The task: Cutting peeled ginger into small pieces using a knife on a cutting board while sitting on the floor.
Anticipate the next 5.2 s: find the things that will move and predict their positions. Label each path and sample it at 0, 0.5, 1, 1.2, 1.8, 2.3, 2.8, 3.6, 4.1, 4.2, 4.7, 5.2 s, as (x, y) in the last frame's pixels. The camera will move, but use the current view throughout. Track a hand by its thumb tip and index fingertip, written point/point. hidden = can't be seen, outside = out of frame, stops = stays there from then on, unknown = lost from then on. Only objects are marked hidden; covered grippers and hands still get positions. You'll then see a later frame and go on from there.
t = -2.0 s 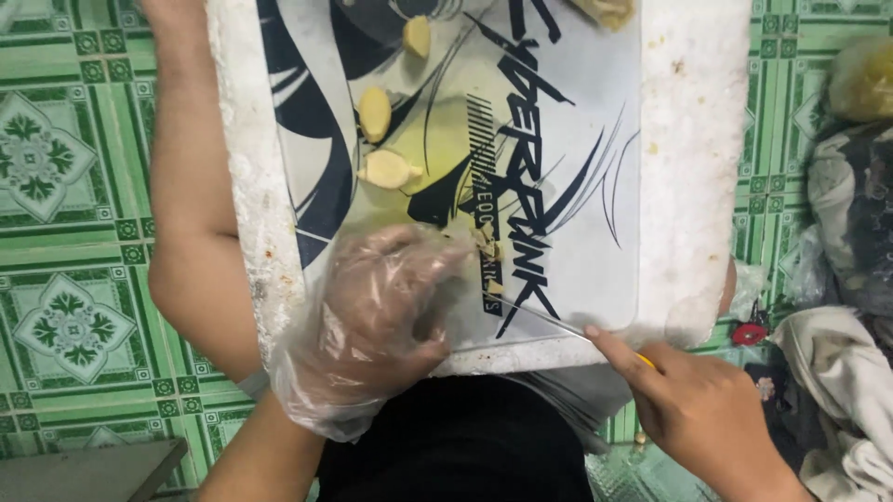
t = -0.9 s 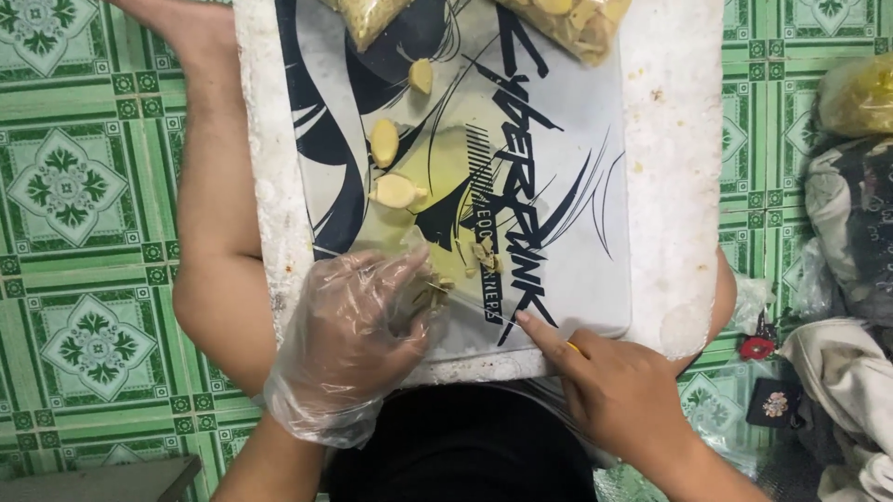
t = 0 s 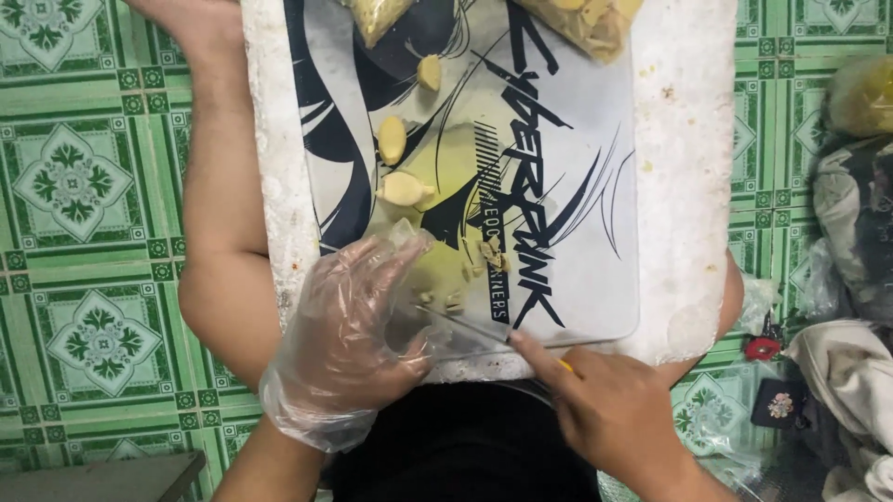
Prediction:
yellow-handled knife: (525, 349) (520, 345) (505, 340) (519, 335) (528, 341) (544, 348) (535, 341) (563, 345) (557, 343) (557, 335) (552, 330) (569, 347)
pile of chopped ginger: (441, 300) (431, 299) (429, 296) (427, 298) (446, 299) hidden hidden hidden hidden hidden (468, 283) (478, 265)
left hand: (433, 332)/(423, 242) (410, 319)/(392, 254) (402, 308)/(389, 246) (404, 308)/(390, 247) (446, 324)/(434, 246) (456, 318)/(474, 256) (446, 324)/(477, 255) (444, 326)/(472, 255) (443, 331)/(463, 252) (442, 330)/(464, 253) (447, 319)/(468, 246) (447, 314)/(472, 244)
right hand: (554, 372)/(524, 326) (550, 382)/(516, 327) (535, 380)/(501, 321) (552, 376)/(519, 319) (563, 378)/(529, 324) (570, 372)/(539, 330) (570, 379)/(531, 322) (597, 369)/(559, 328) (587, 361)/(551, 323) (589, 356)/(552, 319) (586, 361)/(540, 307) (611, 386)/(571, 330)

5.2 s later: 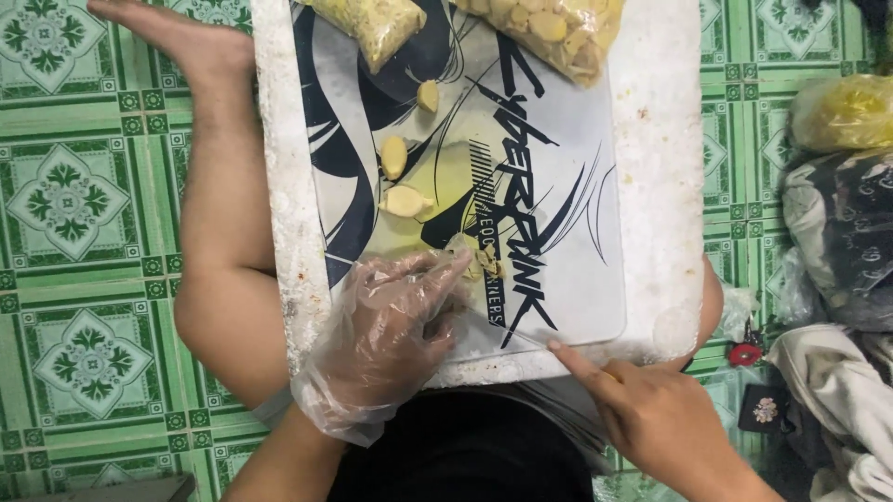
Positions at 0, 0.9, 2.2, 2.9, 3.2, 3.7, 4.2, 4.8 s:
yellow-handled knife: (561, 354) (508, 343) (548, 327) (557, 314) (547, 307) (546, 289) (543, 290) (538, 282)
pile of chopped ginger: (474, 272) (461, 293) (461, 293) (467, 292) (471, 291) hidden hidden hidden
left hand: (446, 320)/(469, 252) (388, 312)/(391, 237) (444, 329)/(445, 249) (454, 331)/(466, 250) (459, 327)/(473, 253) (522, 284)/(529, 217) (500, 244)/(518, 194) (493, 221)/(510, 169)
right hand: (602, 390)/(561, 337) (532, 368)/(502, 324) (577, 350)/(538, 313) (581, 333)/(545, 298) (596, 317)/(544, 292) (581, 304)/(532, 279) (549, 301)/(531, 280) (534, 283)/(527, 272)

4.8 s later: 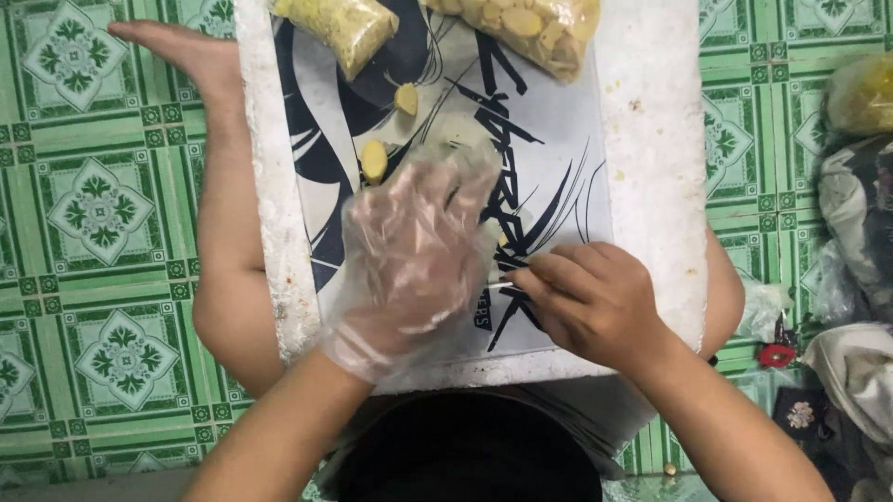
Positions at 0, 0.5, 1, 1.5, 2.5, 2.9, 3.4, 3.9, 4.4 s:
yellow-handled knife: (530, 283) (531, 285) (524, 291) (530, 290) (522, 277) (521, 276) (523, 277) (514, 273) (503, 292)
left hand: (476, 220)/(491, 164) (474, 205)/(493, 161) (468, 230)/(490, 183) (475, 219)/(494, 178) (421, 252)/(461, 231) (415, 248)/(455, 228) (423, 246)/(461, 219) (410, 240)/(455, 223) (428, 247)/(457, 229)
right hand: (526, 283)/(518, 272) (518, 290)/(507, 275) (520, 299)/(512, 285) (528, 304)/(512, 279) (533, 282)/(504, 261) (534, 286)/(505, 264) (537, 289)/(508, 264) (533, 288)/(491, 260) (524, 306)/(483, 277)

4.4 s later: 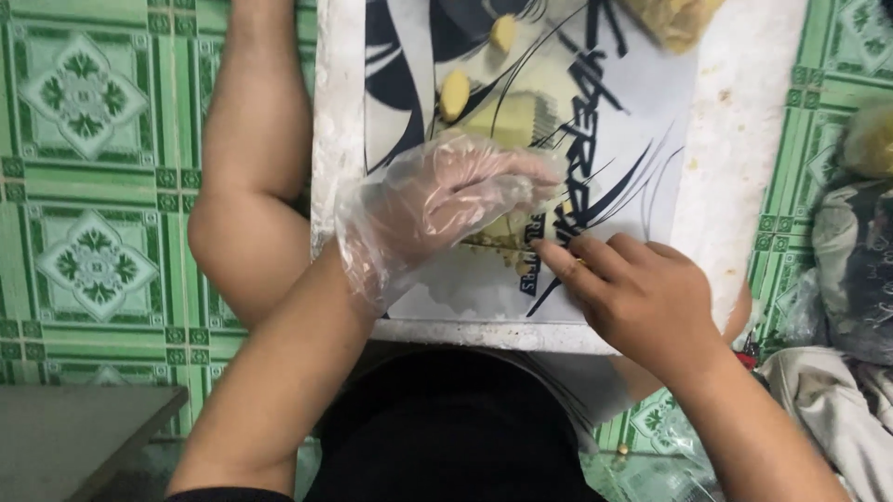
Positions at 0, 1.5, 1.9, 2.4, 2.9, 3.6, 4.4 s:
yellow-handled knife: (555, 255) (572, 295) (576, 303) (617, 306) (604, 304) (601, 325) (663, 331)
left hand: (516, 191)/(549, 178) (447, 249)/(469, 222) (458, 250)/(476, 224) (458, 252)/(477, 227) (498, 253)/(508, 228) (527, 254)/(530, 218) (533, 257)/(542, 232)
right hand: (572, 272)/(540, 236) (589, 306)/(551, 275) (605, 328)/(553, 283) (648, 328)/(603, 297) (605, 317)/(595, 299) (591, 336)/(587, 322) (679, 357)/(663, 322)

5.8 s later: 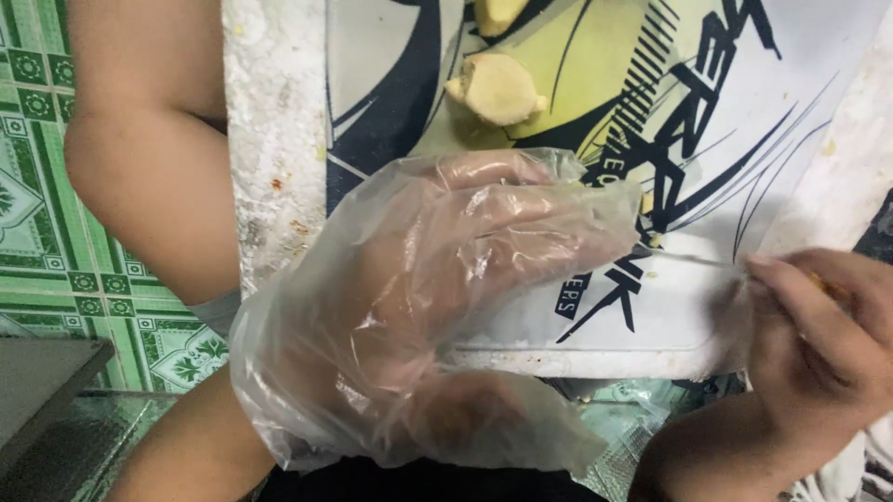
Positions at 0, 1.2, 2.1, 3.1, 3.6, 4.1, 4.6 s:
yellow-handled knife: (760, 272) (693, 329) (677, 314) (605, 318) (634, 339) (695, 273) (678, 199)
left hand: (551, 371)/(594, 240) (510, 344)/(595, 194) (534, 325)/(584, 223) (604, 279)/(654, 253) (567, 265)/(646, 235) (549, 349)/(661, 271) unknown
right hand: (763, 274)/(763, 261) (688, 329)/(692, 313) (655, 332)/(654, 286) (621, 362)/(607, 287) (662, 381)/(647, 316) (691, 297)/(692, 259) (681, 204)/(631, 206)

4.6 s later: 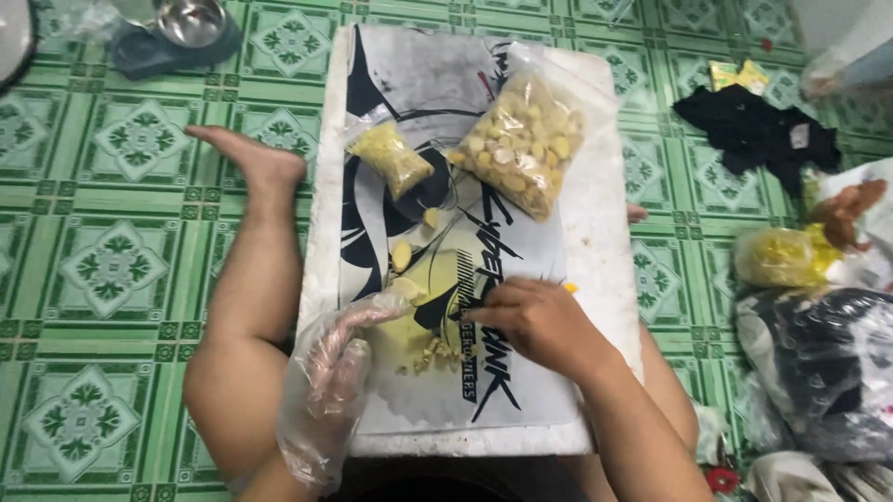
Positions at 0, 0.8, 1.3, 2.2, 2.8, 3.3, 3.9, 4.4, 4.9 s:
yellow-handled knife: (494, 307) (503, 277) (522, 273) (523, 248) (495, 252) (471, 295) (463, 291) (454, 289) (461, 291)
wide knobby ginger slice: (406, 290) (398, 284) (415, 299) (424, 278) (415, 251) (431, 267) (427, 267) (422, 263) (422, 271)
left hand: (179, 137)/(222, 134) (208, 149)/(225, 142) (415, 318)/(414, 268) (425, 278)/(404, 293) (415, 261)/(392, 261) (404, 276)/(393, 274) (412, 258)/(388, 262) (400, 274)/(386, 275) (378, 272)/(376, 272)
right hand: (499, 310)/(473, 313) (508, 278)/(485, 274) (517, 262)/(505, 249) (524, 254)/(511, 233) (501, 267)/(486, 230) (483, 310)/(455, 265) (477, 315)/(448, 266) (467, 324)/(443, 269) (478, 321)/(452, 265)

